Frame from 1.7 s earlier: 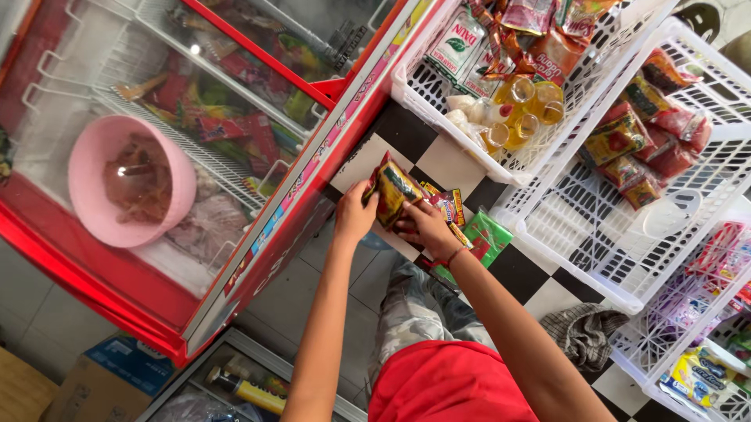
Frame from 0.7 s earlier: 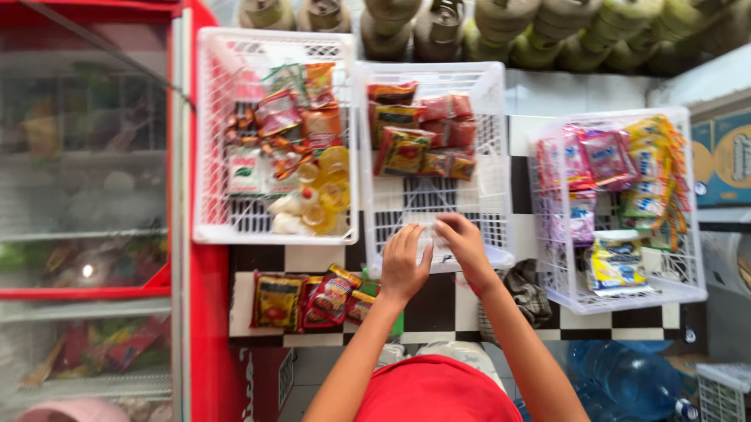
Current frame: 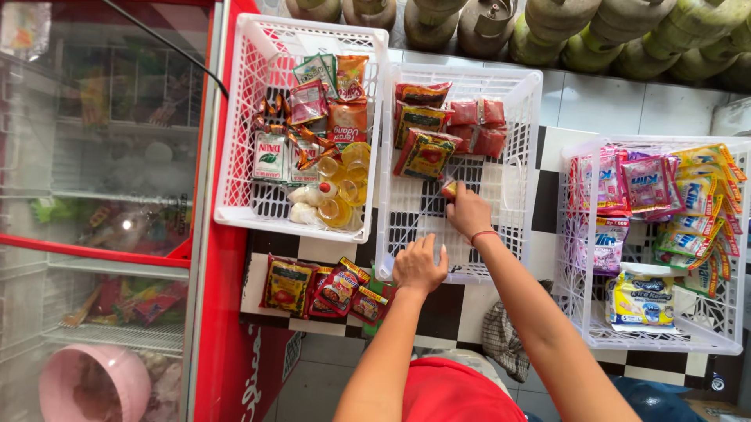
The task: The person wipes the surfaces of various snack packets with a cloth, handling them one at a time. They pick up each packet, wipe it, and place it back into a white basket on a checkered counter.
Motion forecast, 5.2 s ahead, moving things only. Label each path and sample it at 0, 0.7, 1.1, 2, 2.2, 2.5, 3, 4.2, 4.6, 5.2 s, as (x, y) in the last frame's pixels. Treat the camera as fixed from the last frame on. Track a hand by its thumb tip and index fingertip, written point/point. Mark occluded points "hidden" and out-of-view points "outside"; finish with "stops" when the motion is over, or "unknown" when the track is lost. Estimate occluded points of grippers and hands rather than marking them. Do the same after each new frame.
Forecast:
strip of small red-orange sachets: (449, 188) (494, 282) (453, 341) (326, 311) (333, 300) stops
strip of small red-orange sachets: (476, 141) (476, 141) (476, 141) (476, 141) (476, 141) (476, 141) (476, 141) (495, 188) (515, 266) (456, 374)
left hand: (443, 248)/(432, 237) (447, 262)/(442, 245) (433, 374)/(439, 369) (305, 343)/(294, 330) (308, 338)/(301, 324) (301, 334)/(299, 328) (406, 294)/(404, 293) (435, 246)/(430, 253) (443, 252)/(438, 247) (447, 404)/(451, 388)
right hand: (452, 204)/(460, 185) (511, 297)/(503, 271) (459, 363)/(453, 338) (329, 363)/(326, 339) (355, 374)/(354, 355) (384, 372)/(381, 355) (458, 257)/(462, 267) (499, 207)/(493, 201) (534, 273)/(527, 258) (469, 404)/(448, 384)

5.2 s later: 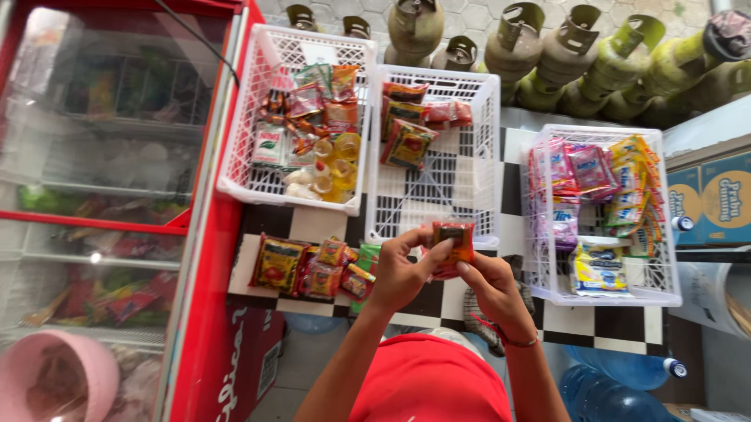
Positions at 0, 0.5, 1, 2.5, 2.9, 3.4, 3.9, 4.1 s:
strip of small red-orange sachets: (451, 247) (355, 279) (345, 304) (342, 283) (339, 265) stops
left hand: (446, 244)/(449, 240) (312, 267)/(320, 283) (311, 330)/(318, 310) (314, 287)/(321, 282) (327, 268)/(317, 261) (343, 267)/(323, 243) (407, 210)/(394, 194) (446, 177)/(434, 159)
right hand: (462, 265)/(444, 257) (355, 328)/(347, 309) (328, 338)/(331, 313) (333, 315)/(339, 285) (343, 285)/(347, 270) (397, 302)/(398, 289) (452, 169)/(452, 163) (454, 121)/(460, 126)

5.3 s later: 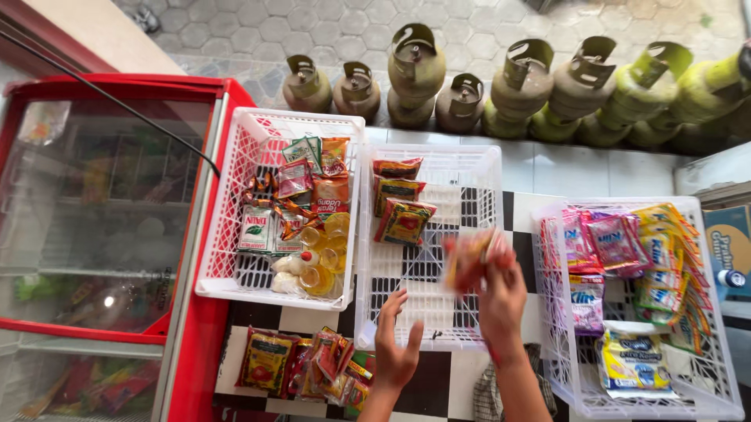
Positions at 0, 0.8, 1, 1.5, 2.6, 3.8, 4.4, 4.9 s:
strip of small red sachets: (475, 258) (338, 396) (308, 378) (297, 368) stops
yellow and red seasoning packet bundle: (404, 223) (404, 223) (404, 223) (404, 223) (404, 226) (402, 403) outside (394, 377)
left hand: (422, 323)/(406, 298) outside/(319, 415) outside/(278, 406) (280, 413)/(256, 389) (400, 319)/(395, 312) outside/(385, 408) outside (384, 403)/(380, 387)
right hand: (494, 266)/(494, 256) outside/(337, 406) outside/(312, 386) outside/(301, 399) (401, 227)/(412, 222) outside/(424, 405) outside/(394, 421) (415, 392)/(418, 374)

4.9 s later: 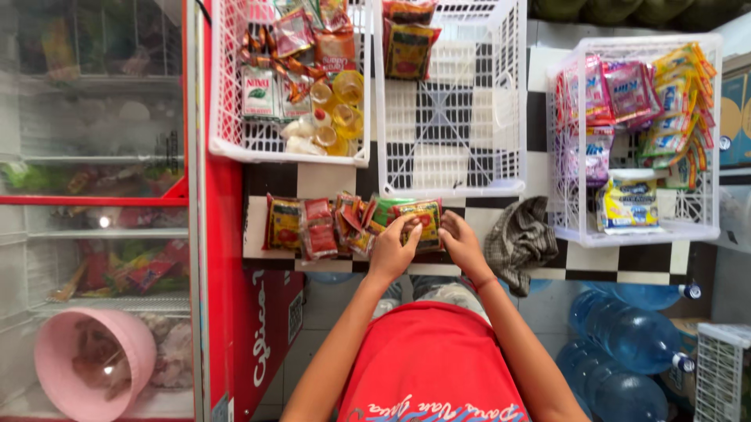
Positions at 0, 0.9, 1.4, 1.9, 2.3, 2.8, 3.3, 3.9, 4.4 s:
yellow and red seasoning packet bundle: (415, 224) (429, 218) stops
yellow and red seasoning packet bundle: (410, 49) (412, 45) (456, 139) (454, 244) (460, 235) (467, 234) (464, 222) stops
red and yellow seasoning packet bundle: (408, 11) (408, 11) (408, 11) (408, 11) (408, 11) (408, 11) (408, 11) (425, 17) (510, 198)
left hand: (419, 229)/(412, 219) (429, 148)/(424, 156) (455, 159)/(426, 130) (450, 249)/(439, 235) (454, 267)/(447, 241) (458, 187)/(454, 183) (444, 144)/(439, 149) (445, 145)/(442, 141) (448, 150)/(447, 149)
right hand: (440, 228)/(442, 214) (416, 51)/(427, 48) (462, 136)/(469, 135) (471, 238)/(468, 232) (458, 244)/(480, 221) (458, 254)/(462, 243) (443, 91)/(449, 78) (435, 15)/(443, 17) (534, 194)/(533, 197)

